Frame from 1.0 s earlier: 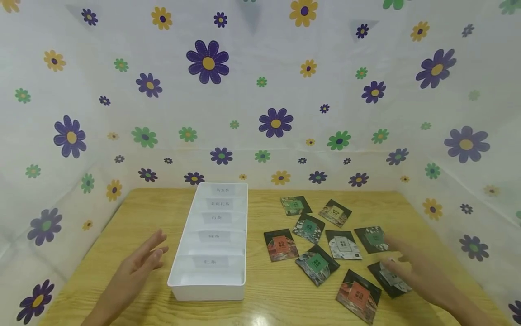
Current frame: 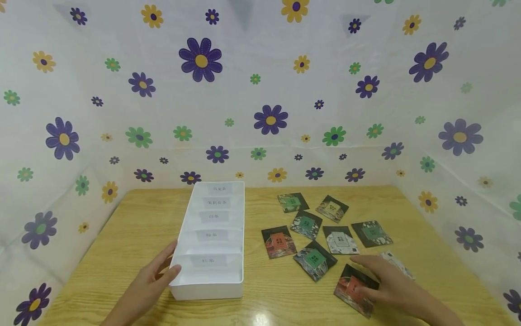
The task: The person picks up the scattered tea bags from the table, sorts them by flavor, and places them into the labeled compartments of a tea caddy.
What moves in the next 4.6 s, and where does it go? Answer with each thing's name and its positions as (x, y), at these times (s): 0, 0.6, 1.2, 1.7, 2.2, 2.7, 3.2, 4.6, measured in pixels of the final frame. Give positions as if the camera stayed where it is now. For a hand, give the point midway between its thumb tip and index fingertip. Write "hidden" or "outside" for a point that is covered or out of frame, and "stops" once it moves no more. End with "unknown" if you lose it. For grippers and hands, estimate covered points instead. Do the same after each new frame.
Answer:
red and black tea bag: (354, 289) (353, 290) (354, 292) (356, 294) (362, 305) (363, 308) (357, 305) (328, 239)
right hand: (350, 270) (345, 280) (344, 284) (347, 285) (349, 285) (352, 282) (351, 281) (333, 220)

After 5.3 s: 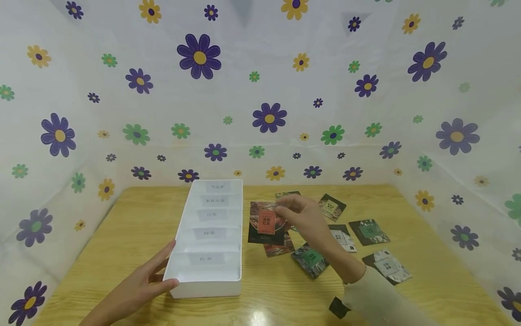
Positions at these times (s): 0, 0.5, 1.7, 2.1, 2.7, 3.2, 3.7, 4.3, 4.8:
red and black tea bag: (267, 223) (227, 242) hidden (206, 269) stops
right hand: (277, 205) (241, 224) unknown

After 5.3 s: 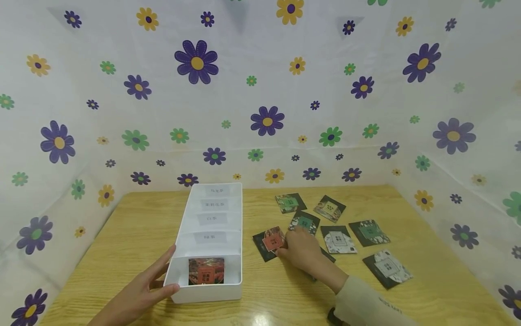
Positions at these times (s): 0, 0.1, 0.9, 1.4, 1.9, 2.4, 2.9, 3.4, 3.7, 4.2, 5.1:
red and black tea bag: (271, 244) (270, 244) (271, 250) (272, 250) (272, 247) (275, 241) (267, 222) (232, 237) (217, 248) (206, 265) (204, 273)
right hand: (284, 249) (283, 249) (285, 248) (286, 251) (285, 243) (283, 226) (281, 210) (248, 221) (232, 230) (220, 249) (218, 259)

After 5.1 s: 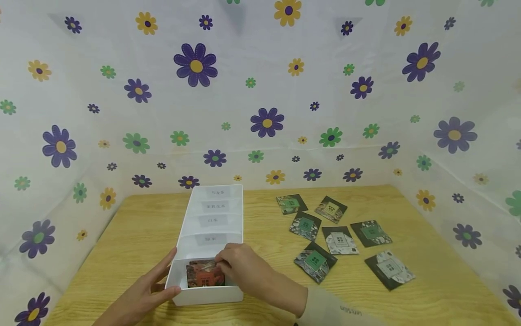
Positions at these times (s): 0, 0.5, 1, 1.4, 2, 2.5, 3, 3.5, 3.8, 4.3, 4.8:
green and black tea bag: (315, 262) (315, 262) (315, 262) (315, 262) (312, 262) (306, 265) (305, 268) (304, 267) (304, 267) (305, 266) (301, 258)
right hand: (219, 261) (248, 232) (296, 217) (310, 230) (308, 249) (306, 257) (308, 258) (309, 260) (305, 248) (303, 256) (303, 242)

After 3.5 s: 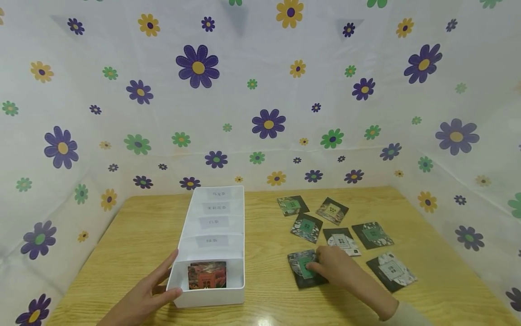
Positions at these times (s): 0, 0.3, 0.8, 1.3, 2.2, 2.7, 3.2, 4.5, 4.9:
green and black tea bag: (307, 269) (307, 269) (308, 269) (303, 260) (238, 218) (218, 239) (212, 252) stops
right hand: (311, 262) (307, 250) (305, 258) (305, 244) (251, 206) (229, 224) (223, 240) (265, 213) (293, 205)

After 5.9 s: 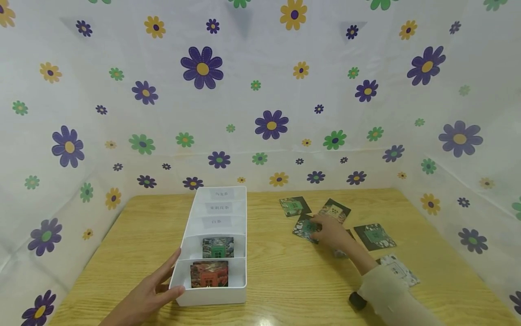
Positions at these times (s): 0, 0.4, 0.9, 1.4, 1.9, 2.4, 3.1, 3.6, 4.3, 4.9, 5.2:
teal and black floral tea bag: (307, 228) (305, 230) (301, 234) (300, 235) (299, 238) (299, 239) (297, 239) (289, 221) (251, 192) (222, 193) (219, 201)
right hand: (310, 225) (305, 229) (308, 236) (300, 231) (300, 229) (296, 225) (300, 225) (296, 210) (266, 181) (240, 183) (235, 191)

